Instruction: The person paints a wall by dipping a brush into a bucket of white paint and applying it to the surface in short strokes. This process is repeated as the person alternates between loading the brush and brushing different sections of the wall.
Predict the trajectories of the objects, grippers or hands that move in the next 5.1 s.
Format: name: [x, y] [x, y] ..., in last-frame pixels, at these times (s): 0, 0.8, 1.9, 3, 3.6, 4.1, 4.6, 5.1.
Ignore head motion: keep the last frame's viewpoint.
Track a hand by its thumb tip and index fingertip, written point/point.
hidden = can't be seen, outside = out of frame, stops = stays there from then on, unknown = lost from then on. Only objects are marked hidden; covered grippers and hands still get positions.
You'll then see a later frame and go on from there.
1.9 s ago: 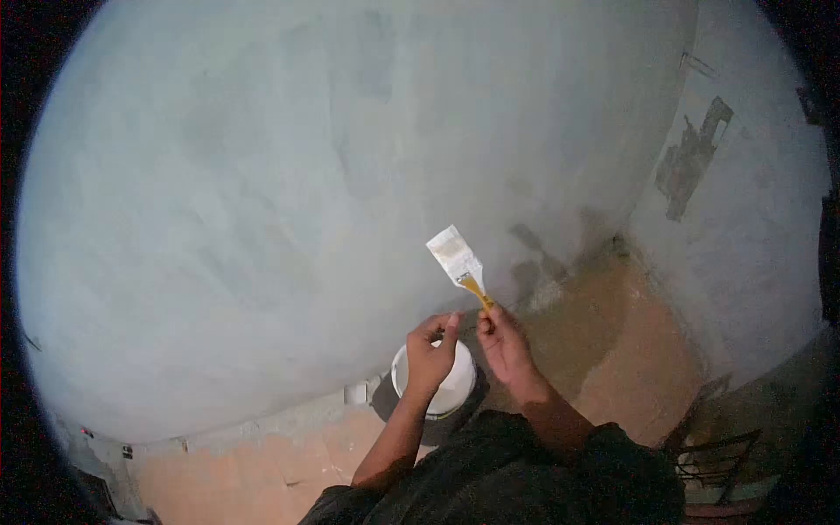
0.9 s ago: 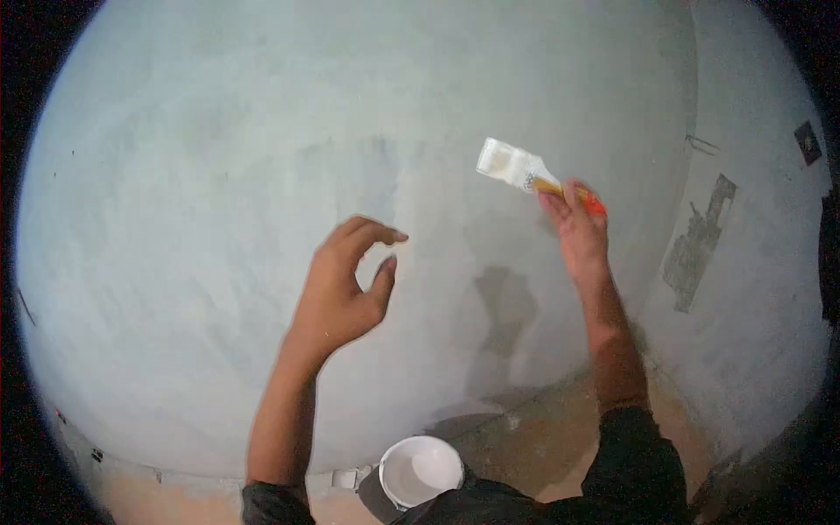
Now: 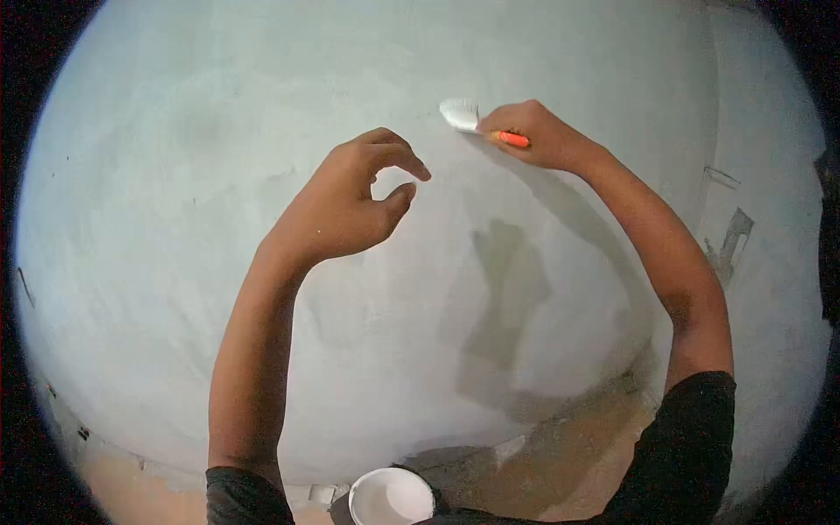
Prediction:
paintbrush with yellow and orange handle: [483, 129] [491, 71] [499, 44] [467, 47] [442, 209] [418, 151] [452, 138] [439, 157]
left hand: [403, 188]/[420, 177] [430, 290]/[443, 278] [427, 293]/[440, 282] [423, 285]/[436, 274] [391, 352]/[407, 336] [381, 473]/[395, 467] [418, 329]/[429, 320] [372, 235]/[390, 217]
right hand: [494, 143]/[483, 136] [496, 82]/[489, 74] [499, 52]/[499, 42] [469, 56]/[464, 49] [449, 224]/[444, 215] [430, 155]/[425, 148] [457, 147]/[452, 140] [448, 163]/[445, 161]

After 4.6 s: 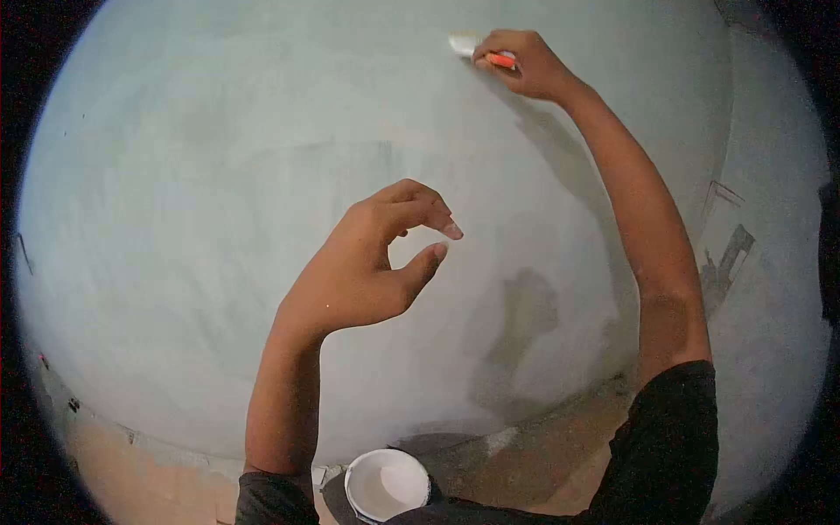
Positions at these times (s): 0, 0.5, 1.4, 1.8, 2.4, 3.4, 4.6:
paintbrush with yellow and orange handle: [480, 54] [469, 62] outside [475, 22] [470, 101] outside outside
left hand: [439, 251]/[456, 236] [399, 53]/[429, 33] [422, 185]/[455, 159] [423, 200]/[452, 173] [440, 197]/[467, 174] [426, 143]/[444, 129] [482, 167]/[495, 155]
right hand: [487, 64]/[481, 56] [480, 68]/[475, 67] outside [481, 41]/[474, 34] [477, 113]/[470, 105] outside [481, 9]/[476, 4]

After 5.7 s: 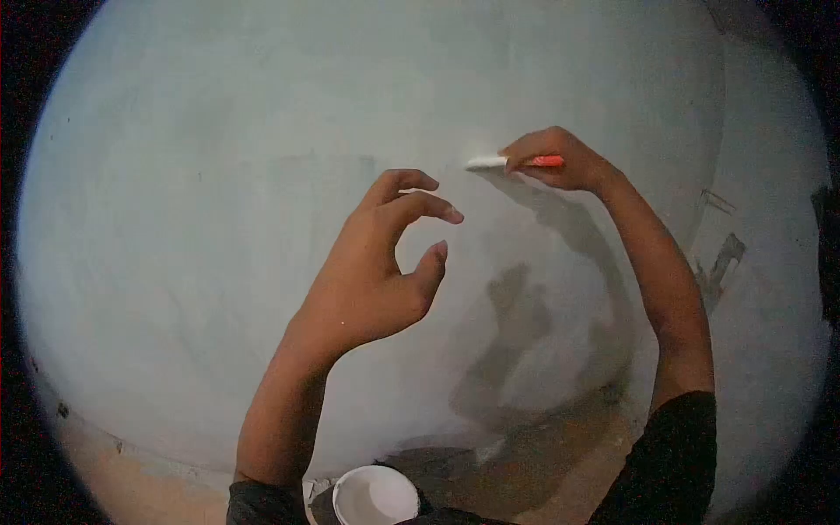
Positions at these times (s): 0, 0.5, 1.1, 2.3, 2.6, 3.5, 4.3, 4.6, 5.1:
paintbrush with yellow and orange handle: [513, 161] [538, 21] [531, 156] [518, 144] [512, 190] [543, 120] [510, 270] [486, 435] [443, 450]
left hand: [436, 249]/[454, 217] [450, 303]/[471, 279] [478, 326]/[495, 304] [478, 347]/[495, 327] [487, 308]/[507, 289] [493, 352]/[516, 331] [453, 444]/[471, 422] [408, 479]/[413, 466] [388, 439]/[392, 431]
right hand: [521, 172]/[513, 169] [545, 28]/[538, 23] [540, 164]/[532, 162] [526, 155]/[519, 157] [522, 200]/[515, 198] [551, 133]/[545, 133] [519, 286]/[514, 283] [481, 430]/[481, 428] [443, 438]/[443, 448]

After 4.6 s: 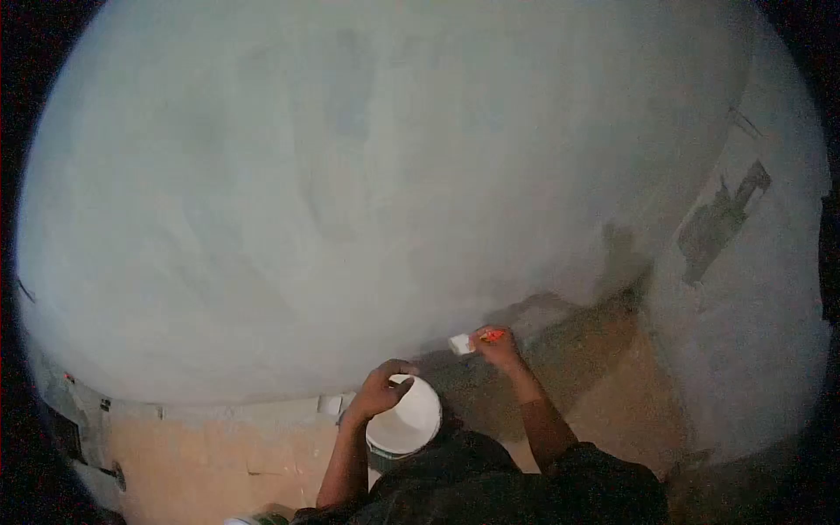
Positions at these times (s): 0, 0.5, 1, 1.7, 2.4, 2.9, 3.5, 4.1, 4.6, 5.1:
paintbrush with yellow and orange handle: [476, 341] [445, 350] [434, 353] [433, 362] [455, 349] [464, 359] [470, 361] [469, 361] [454, 360] [458, 359]
left hand: [413, 382]/[416, 371] [398, 348]/[401, 340] [396, 354]/[400, 349] [403, 381]/[407, 375] [401, 373]/[406, 368] [419, 375]/[426, 373] [425, 376]/[432, 376] [430, 380]/[434, 379] stops
right hand: [472, 337]/[472, 335] [445, 339]/[446, 347] [430, 348]/[431, 351] [429, 360]/[428, 358] [458, 348]/[456, 346] [473, 356]/[471, 361] [473, 357]/[471, 360] [472, 355]/[469, 362] [455, 362]/[454, 358] [460, 362]/[458, 356]

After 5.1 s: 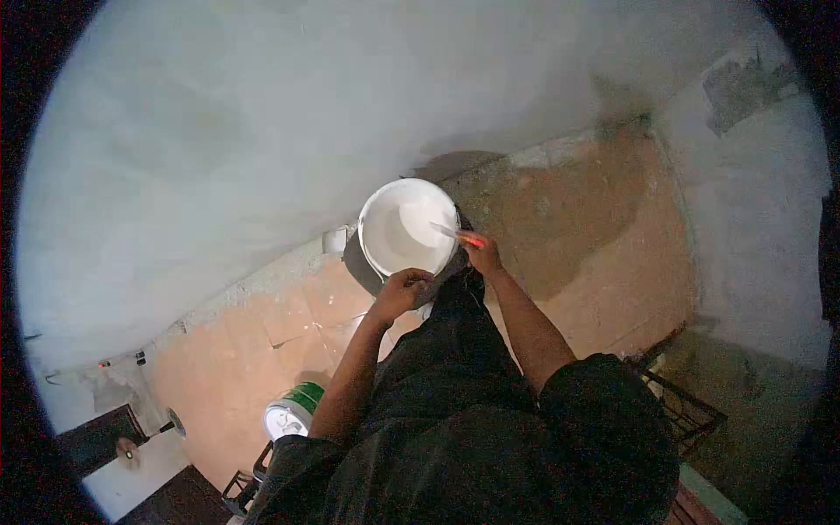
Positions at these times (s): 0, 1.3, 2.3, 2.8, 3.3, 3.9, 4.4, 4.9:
paintbrush with yellow and orange handle: [457, 235] [478, 207] hidden hidden hidden hidden [250, 77] hidden
left hand: [424, 286]/[431, 280] [318, 262]/[332, 267] [257, 478]/[255, 485] [209, 424]/[202, 413] [262, 425]/[267, 419] [289, 457]/[294, 461] [292, 450]/[300, 454] [305, 452]/[311, 450]
right hand: [459, 239]/[457, 231] [512, 218]/[493, 213] unknown

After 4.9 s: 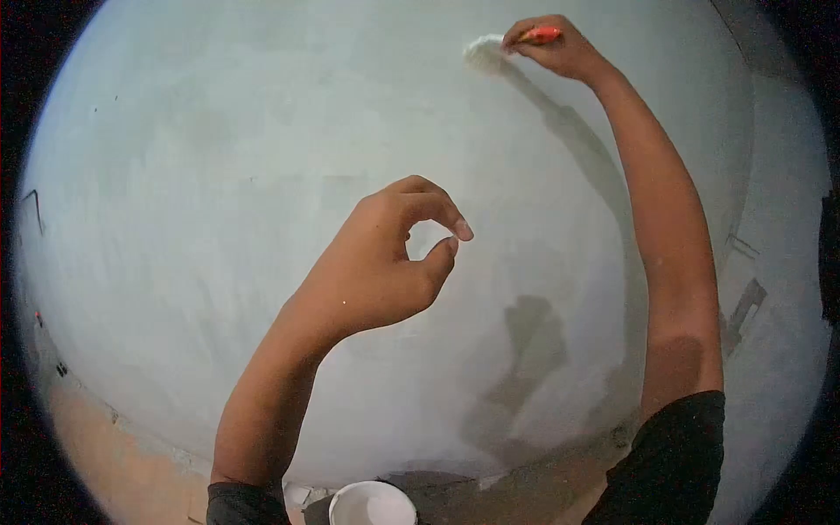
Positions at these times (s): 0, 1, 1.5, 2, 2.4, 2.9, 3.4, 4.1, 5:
paintbrush with yellow and orange handle: [512, 41] [496, 135] [531, 58] [494, 189] [509, 59] [515, 72] [487, 134] [502, 42] [482, 34]
left hand: [449, 248]/[459, 242] [450, 246]/[461, 239] [463, 254]/[474, 247] [458, 252]/[465, 246] [457, 266]/[464, 259] [458, 262]/[466, 256] [459, 260]/[467, 253] [457, 263]/[470, 254] [461, 264]/[475, 251]
right hand: [512, 46]/[505, 45] [503, 143]/[497, 144] [534, 62]/[526, 57] [500, 201]/[494, 202] [510, 64]/[509, 62] [517, 80]/[510, 80] [490, 142]/[485, 140] [507, 48]/[502, 46] [480, 44]/[477, 42]

